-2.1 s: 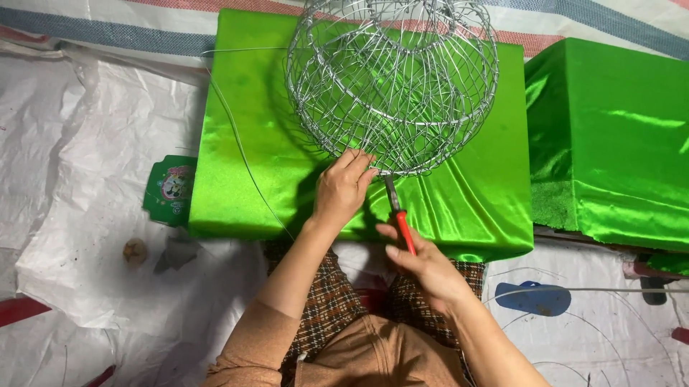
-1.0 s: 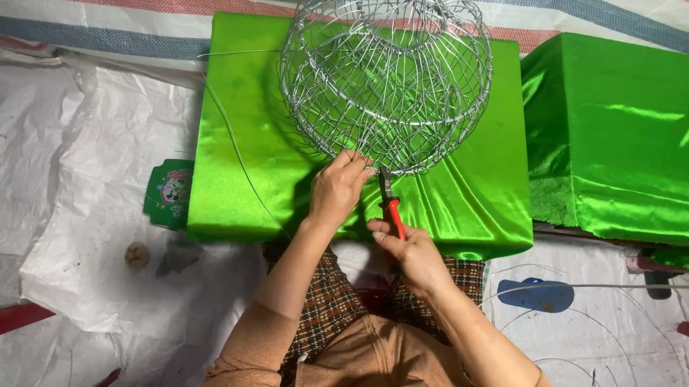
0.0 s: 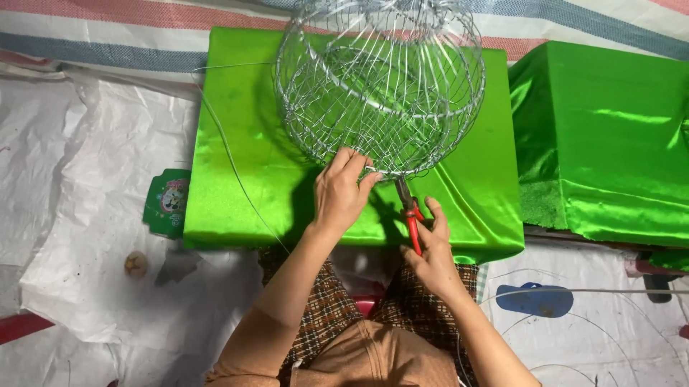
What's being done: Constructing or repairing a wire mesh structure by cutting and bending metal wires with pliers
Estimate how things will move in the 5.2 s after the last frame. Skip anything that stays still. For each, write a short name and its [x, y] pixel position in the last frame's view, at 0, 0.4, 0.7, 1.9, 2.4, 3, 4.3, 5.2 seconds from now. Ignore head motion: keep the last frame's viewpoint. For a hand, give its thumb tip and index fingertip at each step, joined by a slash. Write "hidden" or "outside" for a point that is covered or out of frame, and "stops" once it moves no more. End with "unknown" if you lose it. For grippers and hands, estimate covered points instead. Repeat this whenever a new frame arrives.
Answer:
round silver wire mesh cage: [379, 80] [377, 72] [381, 72] [378, 74] [378, 63] [374, 58] [369, 97] [372, 92]
red-handled pliers: [410, 213] [409, 189] [404, 188] [411, 220] [414, 203] [418, 206] [395, 237] [416, 232]
left hand: [376, 174]/[367, 167] [382, 150]/[372, 144] [384, 150]/[372, 145] [387, 151]/[374, 146] [385, 128]/[373, 125] [378, 115]/[366, 112] [359, 197]/[354, 193] [344, 198]/[344, 192]
right hand: [400, 249]/[402, 211] [388, 225]/[393, 184] [382, 221]/[386, 185] [402, 255]/[404, 237] [412, 231]/[414, 217] [411, 237]/[413, 224] [386, 273]/[383, 261] [401, 266]/[402, 251]

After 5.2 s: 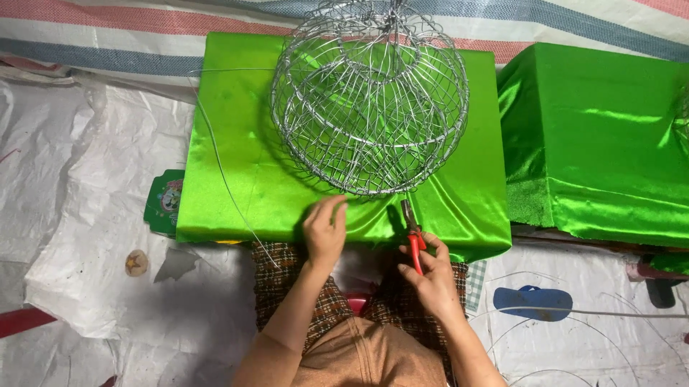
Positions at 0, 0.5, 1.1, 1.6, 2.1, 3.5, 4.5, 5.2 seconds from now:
round silver wire mesh cage: [369, 98] [361, 98] [368, 99] [376, 99] [373, 103] [385, 115] [386, 111] [386, 105]
red-handled pliers: [415, 235] [405, 221] [391, 229] [407, 224] [415, 222] [369, 223] [383, 218] [370, 222]
left hand: [343, 203]/[343, 197] [352, 207]/[353, 195] [361, 206]/[367, 194] [336, 205]/[335, 195] [338, 195]/[340, 191] [363, 183]/[360, 182] stops
right hand: [400, 269]/[401, 254] [406, 264]/[408, 247] [397, 252]/[397, 242] [415, 245]/[415, 236] [431, 252]/[422, 233] [364, 258]/[357, 239] [373, 247]/[365, 239] [351, 255]/[345, 240]

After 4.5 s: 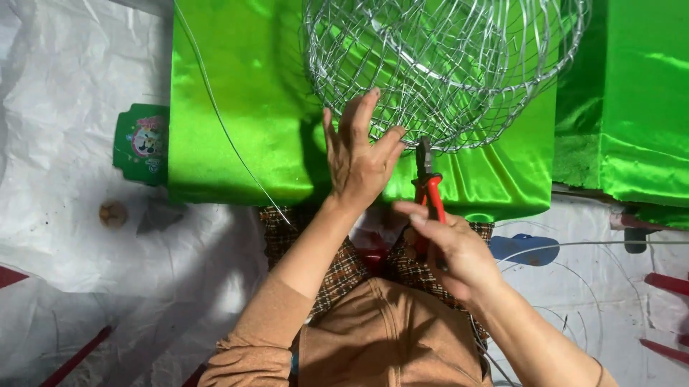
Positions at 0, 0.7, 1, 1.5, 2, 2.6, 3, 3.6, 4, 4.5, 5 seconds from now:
round silver wire mesh cage: [439, 45] [443, 37] [442, 38] [440, 40] [447, 33] [476, 53] [474, 21] outside outside outside outside
red-handled pliers: [427, 184] [414, 190] [406, 189] [405, 183] [409, 186] [426, 202] [463, 176] [498, 146] [490, 124] [541, 114] [507, 106]
left hand: [404, 136]/[401, 131] [400, 137]/[398, 134] [401, 137]/[399, 136] [400, 135]/[399, 137] [399, 139]/[399, 140] outside outside outside [465, 6]/outside [456, 24]/outside [461, 40]/outside
right hand: [416, 218]/[402, 207] [394, 229]/[380, 208] [383, 228]/[374, 208] [376, 222]/[372, 211] [387, 216]/[399, 199] [425, 246]/[421, 200] [466, 216]/[450, 192] [504, 192]/[483, 155] [504, 166]/[492, 127] [550, 142]/[555, 135] [528, 129]/[522, 123]

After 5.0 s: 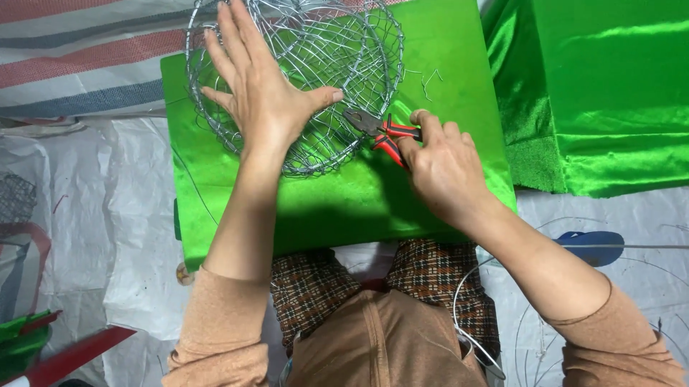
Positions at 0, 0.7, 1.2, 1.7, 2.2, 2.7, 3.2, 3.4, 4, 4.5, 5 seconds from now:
round silver wire mesh cage: [294, 71] [294, 79] [296, 78] [292, 78] [298, 83] [294, 84] [288, 86] [289, 88] [291, 82] [293, 81] [286, 82]
red-handled pliers: [384, 134] [391, 139] [389, 137] [393, 181] [368, 190] [382, 196] [392, 181] stops
left hand: [338, 92]/[234, 5] [336, 88]/[246, 5] [338, 90]/[254, 11] [340, 84]/[254, 8] [354, 89]/[277, 17] [350, 145]/[288, 64] [319, 146]/[260, 94] [316, 144]/[290, 119] [337, 126]/[314, 127] [329, 132]/[318, 127] [331, 127]/[311, 127]
right hand: [407, 150]/[408, 144] [415, 159]/[414, 152] [420, 154]/[428, 149] [395, 220]/[381, 201] [375, 225]/[358, 201] [385, 238]/[374, 210] [397, 224]/[388, 190] [393, 224]/[383, 191] [401, 221]/[391, 183] [399, 221]/[384, 183] [400, 223]/[387, 188]

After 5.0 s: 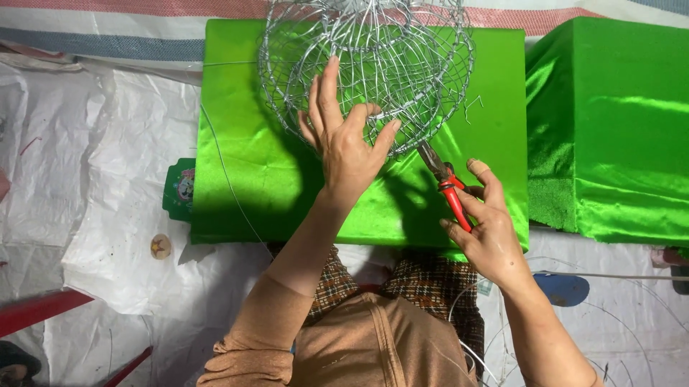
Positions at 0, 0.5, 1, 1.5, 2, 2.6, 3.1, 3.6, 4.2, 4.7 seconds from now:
red-handled pliers: [447, 183] [447, 189] [435, 189] [434, 182] [410, 196] [401, 194] [397, 194] [396, 191] [399, 188] [441, 180]
left hand: [399, 121]/[377, 117] [405, 69]/[356, 7] [397, 71]/[358, 10] [399, 70]/[360, 11] [398, 70]/[359, 10] [398, 69]/[358, 11] [400, 70]/[358, 8] [416, 89]/[359, 10] [410, 87]/[362, 11] [407, 111]/[366, 6]
right hand: [447, 226]/[442, 190] [443, 232]/[439, 198] [439, 233]/[435, 197] [445, 207]/[438, 181] [423, 239]/[399, 204] [408, 240]/[386, 205] [408, 244]/[378, 205] [397, 231]/[402, 222] [402, 225]/[385, 195] [458, 205]/[443, 179]

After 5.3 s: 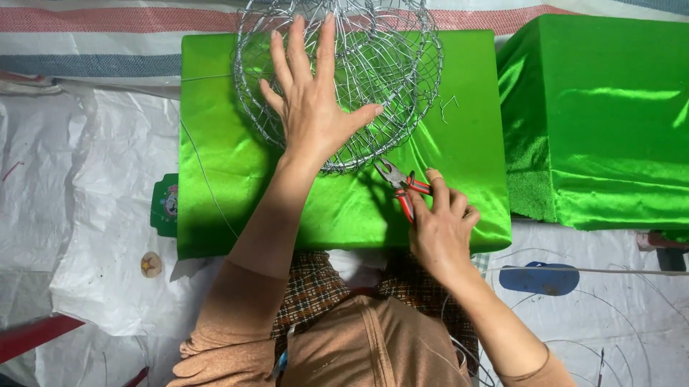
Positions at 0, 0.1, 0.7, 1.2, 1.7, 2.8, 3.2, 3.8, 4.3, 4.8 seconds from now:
red-handled pliers: [405, 188] [399, 185] [399, 184] [384, 193] [376, 186] [373, 183] [373, 183] [417, 161] [416, 145] [410, 144]
left hand: [378, 108]/[329, 22] [378, 109]/[329, 22] [385, 145]/[359, 66] [376, 138]/[354, 63] [375, 137]/[354, 64] [376, 140]/[357, 65] [376, 139]/[356, 63] [377, 139]/[348, 64] stops
right hand: [418, 216]/[414, 187] [412, 213]/[408, 185] [408, 215]/[407, 188] [398, 236]/[369, 200] [387, 225]/[367, 194] [374, 221]/[365, 196] [370, 212]/[355, 192] [433, 173]/[429, 161] [443, 153]/[433, 143] [437, 147]/[427, 137]

